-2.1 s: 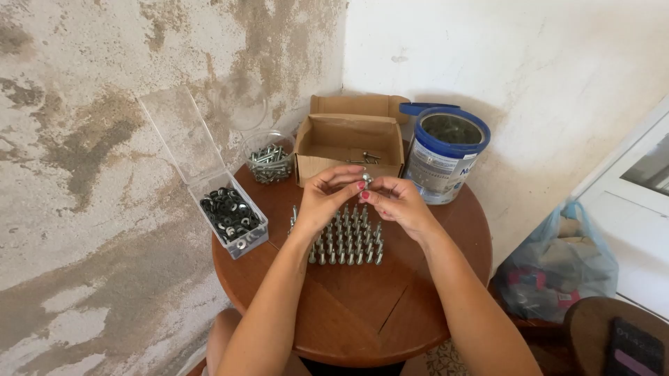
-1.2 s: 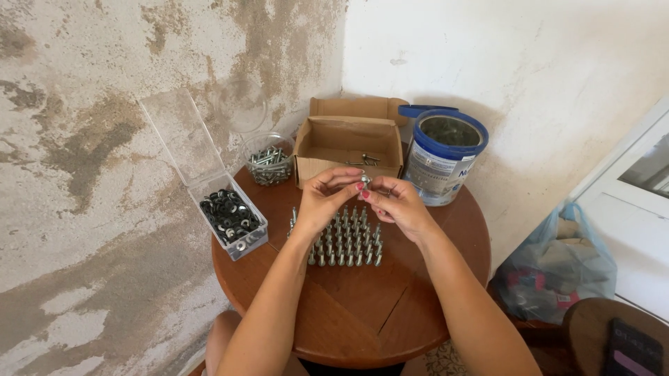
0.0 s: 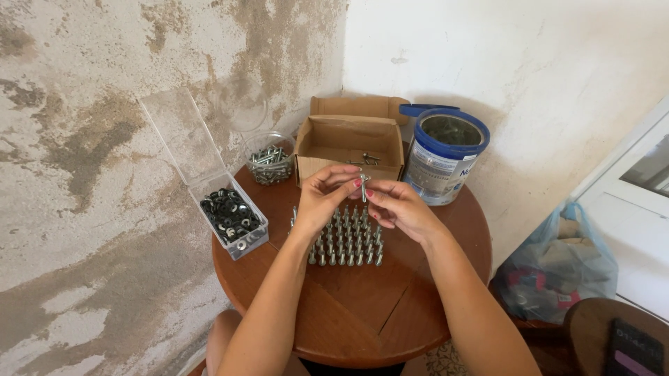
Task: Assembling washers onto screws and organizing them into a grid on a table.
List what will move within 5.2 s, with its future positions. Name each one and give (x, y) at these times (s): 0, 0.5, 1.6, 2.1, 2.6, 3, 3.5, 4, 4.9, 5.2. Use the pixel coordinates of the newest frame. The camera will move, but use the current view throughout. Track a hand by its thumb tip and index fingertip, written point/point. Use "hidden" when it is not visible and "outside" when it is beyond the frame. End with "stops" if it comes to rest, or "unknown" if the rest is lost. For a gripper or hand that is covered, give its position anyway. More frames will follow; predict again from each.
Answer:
blue-lidded tin can: (444, 158) (444, 158) (444, 158) (444, 158) (444, 158) (445, 157) (460, 156) (462, 174) (457, 183) (456, 182)
left hand: (365, 181)/(359, 166) (366, 181)/(359, 165) (369, 184)/(360, 165) (356, 178)/(348, 162) (363, 181)/(355, 166) (379, 191)/(374, 174) (418, 177)/(422, 156) (435, 164)/(455, 163) (435, 198)/(438, 208) (446, 207)/(439, 219)
right hand: (363, 191)/(355, 189) (362, 197)/(360, 194) (439, 150)/(438, 141) (377, 202)/(374, 194) (386, 184)/(384, 173) (433, 180)/(459, 143) (439, 199)/(463, 186) (449, 215)/(456, 203) (458, 227)/(463, 214) (456, 225)/(464, 212)

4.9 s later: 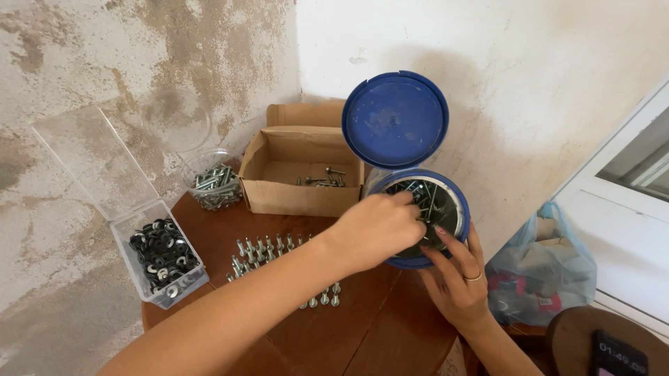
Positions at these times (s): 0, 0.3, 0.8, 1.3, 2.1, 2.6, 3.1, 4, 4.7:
blue-lidded tin can: (416, 214) (416, 211) (420, 200) (412, 181) (409, 186) stops
silver hex-head screw: (336, 266) (336, 266) (336, 266) (336, 266) (336, 266) (338, 266) (353, 204) (315, 187) (310, 204)
black rubber and metal washer: hidden hidden hidden hidden hidden hidden hidden (287, 186) (298, 198)
left hand: (396, 226)/(399, 239) (412, 229)/(405, 243) (407, 203)/(416, 211) (324, 140)/(326, 132) (284, 151)/(280, 146) (177, 226)/(178, 212) (182, 251)/(182, 243) (293, 191)/(282, 186) (298, 206)/(294, 189)
right hand: (423, 259)/(426, 247) (421, 257)/(427, 244) (415, 241)/(428, 229) (415, 205)/(430, 187) (360, 250)/(351, 235) (345, 262)/(335, 258) (368, 192)/(360, 191) (320, 196)/(319, 184) (319, 209)/(315, 201)

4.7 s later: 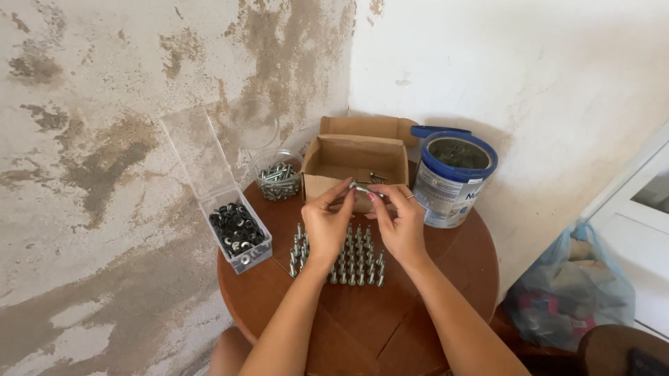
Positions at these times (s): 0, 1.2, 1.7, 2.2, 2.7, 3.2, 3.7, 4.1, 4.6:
silver hex-head screw: (365, 190) (368, 196) (366, 199) (356, 205) (362, 195) (372, 182) (370, 172) (370, 187) (369, 186)
black rubber and metal washer: (353, 186) (363, 195) (361, 199) (351, 204) (356, 196) (367, 181) (362, 169) (363, 188) (361, 186)
left hand: (353, 193)/(350, 179) (363, 201)/(365, 190) (361, 201)/(361, 193) (351, 209)/(353, 199) (358, 203)/(361, 192) (367, 188)/(369, 174) (362, 173)/(361, 162) (365, 193)/(365, 184) (361, 193)/(361, 182)
right hand: (372, 194)/(369, 188) (375, 197)/(372, 190) (373, 200)/(369, 194) (363, 205)/(359, 200) (369, 191)/(363, 191) (381, 181)/(374, 180) (380, 177)/(368, 171) (380, 188)/(371, 178) (377, 193)/(373, 182)

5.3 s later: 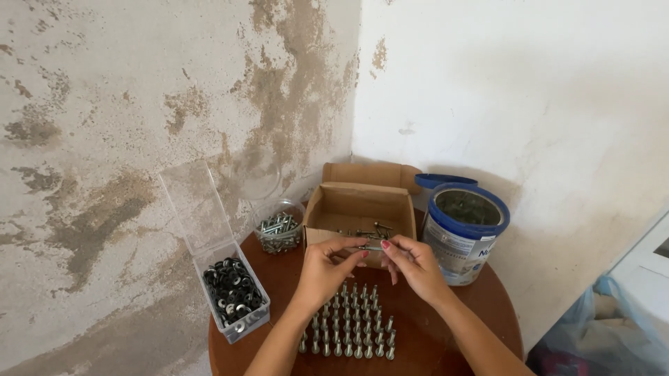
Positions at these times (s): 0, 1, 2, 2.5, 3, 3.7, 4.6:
right hand: (385, 243)/(379, 255) (381, 245)/(376, 253) (381, 246)/(376, 247) (374, 255)/(375, 240) (381, 248)/(376, 252) (381, 249)/(380, 238) (376, 255)/(375, 239)

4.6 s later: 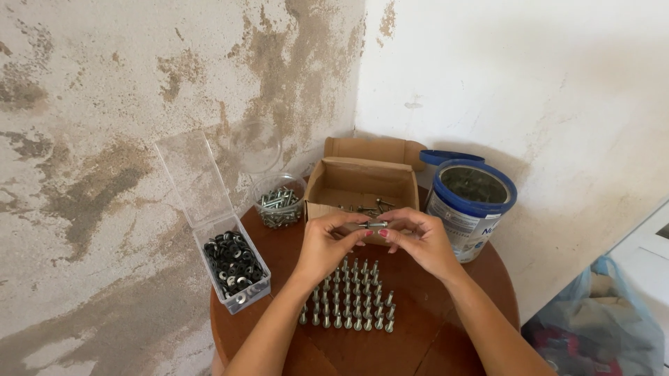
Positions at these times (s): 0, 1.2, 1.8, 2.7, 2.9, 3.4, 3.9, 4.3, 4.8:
right hand: (380, 232)/(379, 216) (383, 232)/(381, 222) (386, 221)/(382, 240) (385, 228)/(379, 226) (385, 223)/(378, 232) (382, 234)/(380, 222) (381, 225)/(377, 233) (388, 219)/(379, 227) (384, 230)/(383, 222)

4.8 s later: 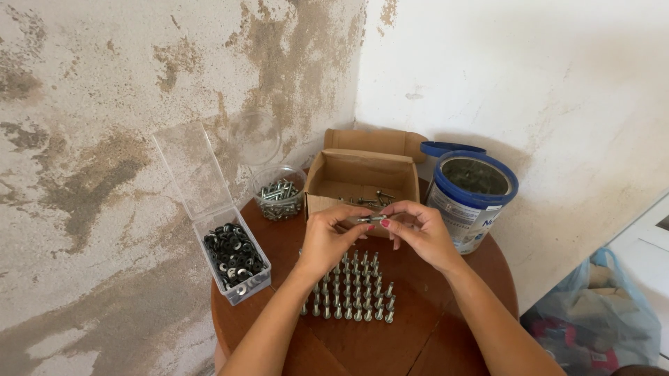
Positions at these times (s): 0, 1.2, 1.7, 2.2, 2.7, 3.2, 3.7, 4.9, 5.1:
right hand: (384, 222)/(384, 213) (383, 226)/(382, 214) (381, 219)/(376, 225) (390, 212)/(380, 218) (384, 225)/(381, 219) (385, 213)/(383, 240) (382, 226)/(381, 215) stops

